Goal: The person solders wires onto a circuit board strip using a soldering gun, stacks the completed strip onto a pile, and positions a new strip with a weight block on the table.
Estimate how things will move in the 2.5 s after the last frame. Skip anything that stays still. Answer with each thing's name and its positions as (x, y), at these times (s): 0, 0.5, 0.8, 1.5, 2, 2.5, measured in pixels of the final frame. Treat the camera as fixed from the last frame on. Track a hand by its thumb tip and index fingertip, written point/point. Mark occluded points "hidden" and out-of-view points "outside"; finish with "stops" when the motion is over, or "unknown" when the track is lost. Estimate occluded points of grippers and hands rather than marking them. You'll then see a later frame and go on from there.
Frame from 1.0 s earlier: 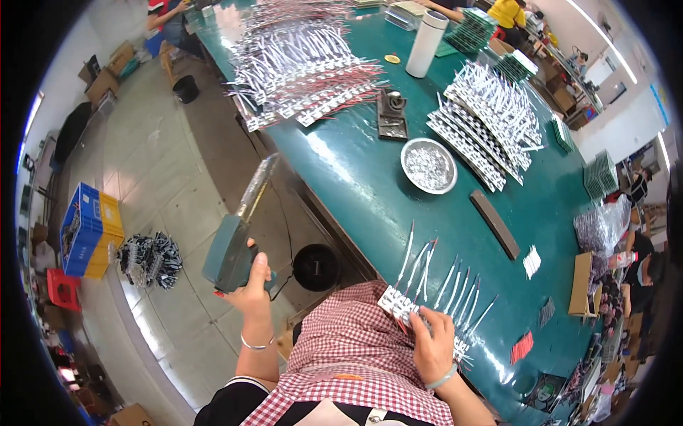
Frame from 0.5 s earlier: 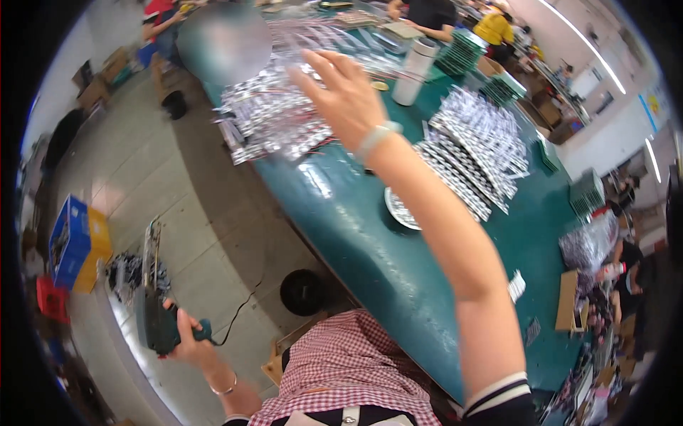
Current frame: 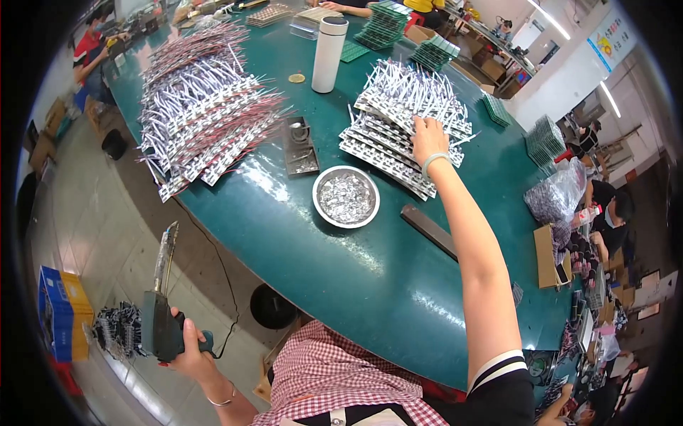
dark green soldering gun: (162, 317) (189, 315) (198, 318) (208, 335) (227, 313) (256, 321)
white circuit board strip with wires: (407, 121) (415, 123) (417, 279) (405, 329) stops
long brown weight block: (434, 232) (434, 232) (434, 232) (427, 224) (397, 305) (398, 306)
left hand: (183, 319)/(161, 310) (216, 322)/(192, 307) (226, 326)/(202, 309) (240, 344)/(215, 325) (257, 326)/(242, 308) (284, 335)/(266, 311)
right hand: (416, 139)/(416, 119) (446, 123)/(445, 117) (445, 299)/(443, 292) (428, 236)/(433, 218) (402, 317)/(411, 297) (360, 372)/(380, 327)

